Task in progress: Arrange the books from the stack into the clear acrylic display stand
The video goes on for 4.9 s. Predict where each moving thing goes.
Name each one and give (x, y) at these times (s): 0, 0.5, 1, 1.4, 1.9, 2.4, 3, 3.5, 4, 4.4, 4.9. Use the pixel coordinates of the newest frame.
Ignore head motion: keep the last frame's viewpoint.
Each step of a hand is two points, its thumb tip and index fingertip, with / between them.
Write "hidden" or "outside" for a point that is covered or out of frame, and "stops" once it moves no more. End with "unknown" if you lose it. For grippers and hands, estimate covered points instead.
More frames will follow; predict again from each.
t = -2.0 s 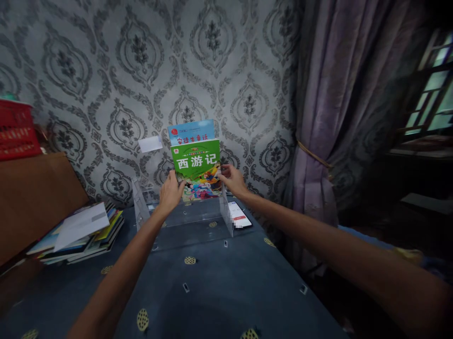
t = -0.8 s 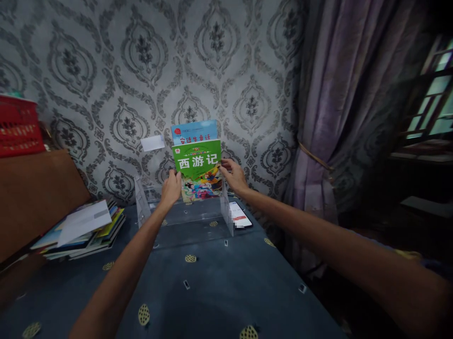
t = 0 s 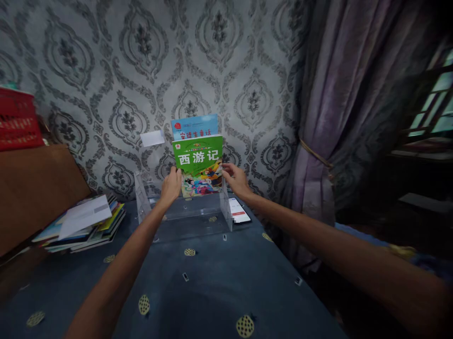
white booklet with gray lines: (86, 215) (86, 215) (86, 215) (86, 215) (81, 218) (105, 273) (219, 327) (219, 323) (193, 299) stops
left hand: (178, 170)/(180, 172) (180, 170)/(182, 172) (178, 180)/(177, 175) (129, 210)/(124, 199) (93, 228)/(98, 225) (113, 285)/(117, 282) outside outside (188, 317)/(187, 301) (188, 316)/(188, 301) (177, 307)/(177, 293)
right hand: (221, 171)/(219, 166) (223, 172)/(218, 165) (223, 180)/(219, 174) (204, 248)/(199, 245) (204, 263)/(200, 261) (204, 267)/(198, 266) (203, 283)/(194, 280) (215, 268)/(207, 259) (218, 280)/(213, 280) (170, 276)/(156, 273) (201, 280)/(191, 270)

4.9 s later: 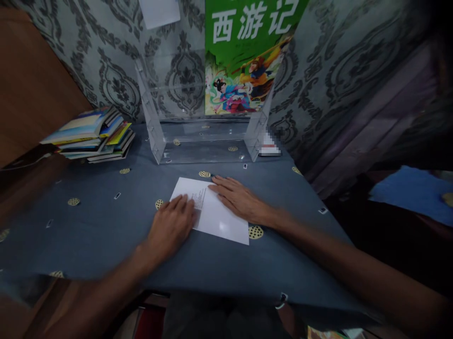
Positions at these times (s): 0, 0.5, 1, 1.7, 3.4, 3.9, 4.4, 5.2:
white booklet with gray lines: (210, 209) (210, 209) (209, 212) (209, 216) (226, 212) (229, 205) (249, 167) (215, 178)
left hand: (193, 212)/(193, 203) (175, 203)/(181, 194) (173, 205)/(181, 195) (184, 234)/(194, 224) (201, 233)/(212, 221) (202, 231)/(216, 217) (214, 176)/(221, 182) (188, 156)/(188, 151)
right hand: (218, 196)/(207, 188) (210, 207)/(197, 201) (229, 230)/(216, 217) (235, 236)/(227, 213) unknown

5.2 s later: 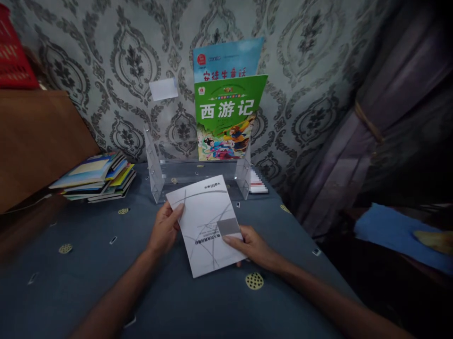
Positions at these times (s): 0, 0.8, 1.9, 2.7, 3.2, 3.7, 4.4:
white booklet with gray lines: (209, 224) (224, 276) (220, 234) (254, 68) (238, 105) (236, 110) (235, 113)
left hand: (185, 203)/(185, 195) (208, 232)/(206, 226) (197, 209)/(192, 221) (207, 92)/(205, 103) (206, 114)/(202, 123) (206, 116)/(206, 122) (205, 127)/(202, 131)
right hand: (222, 237)/(219, 240) (234, 224)/(234, 237) (231, 235)/(222, 240) unknown

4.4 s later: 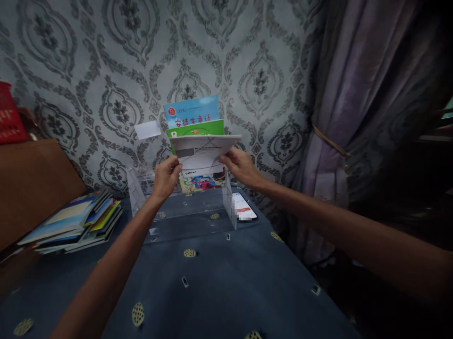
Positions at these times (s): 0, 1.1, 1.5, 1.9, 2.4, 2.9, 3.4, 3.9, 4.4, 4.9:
white booklet with gray lines: (203, 154) (200, 165) (201, 164) (202, 163) stops
blue picture book with fish cover: (60, 218) (60, 218) (60, 218) (60, 218) (60, 218) (62, 217) (57, 229) (94, 304) (147, 332) (178, 309)
left hand: (181, 166)/(178, 170) (177, 169)/(179, 173) (178, 171)/(180, 175) (180, 174)/(181, 179) (124, 212)/(127, 210) (73, 229)/(76, 216) (62, 243)/(70, 238) (121, 309)/(123, 308) (128, 303)/(128, 281) (139, 327)/(142, 325)
right hand: (219, 157)/(217, 157) (221, 166)/(221, 168) (222, 161)/(225, 156) (224, 163)/(223, 164) (220, 207)/(218, 202) (199, 277)/(194, 276) (199, 279)/(195, 283) (197, 280)/(194, 283) (196, 319)/(189, 310) (209, 297)/(202, 290)

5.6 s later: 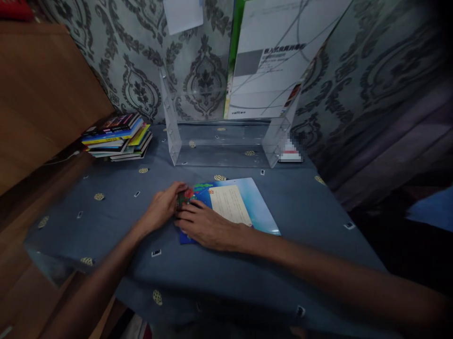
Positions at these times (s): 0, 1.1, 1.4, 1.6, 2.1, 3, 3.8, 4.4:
blue picture book with fish cover: (225, 210) (226, 214) (224, 217) (230, 223) (227, 234) (234, 238) (233, 266) (230, 264)
left hand: (177, 195)/(188, 187) (185, 203)/(194, 191) (183, 210)/(195, 200) (197, 253)/(211, 238) (196, 232)/(201, 216) stops
right hand: (182, 230)/(176, 227) (241, 214)/(232, 195) (241, 221)/(236, 201) (247, 231)/(245, 210) (244, 248)/(232, 236) (235, 194)/(224, 183) (269, 278)/(253, 245) (220, 302)/(198, 286)

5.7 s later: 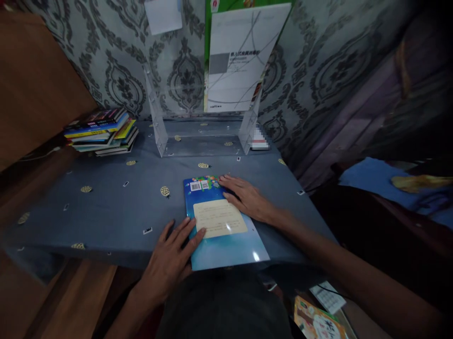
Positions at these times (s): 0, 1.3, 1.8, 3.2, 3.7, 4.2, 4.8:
blue picture book with fish cover: (221, 219) (229, 180) (226, 188) (225, 192) stops
left hand: (191, 253)/(205, 230) (203, 162)/(200, 161) (196, 170)/(199, 167) (200, 171)/(203, 164) (201, 174)/(203, 166) (201, 175)/(201, 165) (204, 187)/(200, 173)
right hand: (223, 194)/(215, 182) (252, 184)/(243, 190) (247, 185)/(255, 195) (232, 167)/(225, 161) (236, 184)/(228, 175) (236, 209)/(225, 195) (233, 217)/(228, 195)

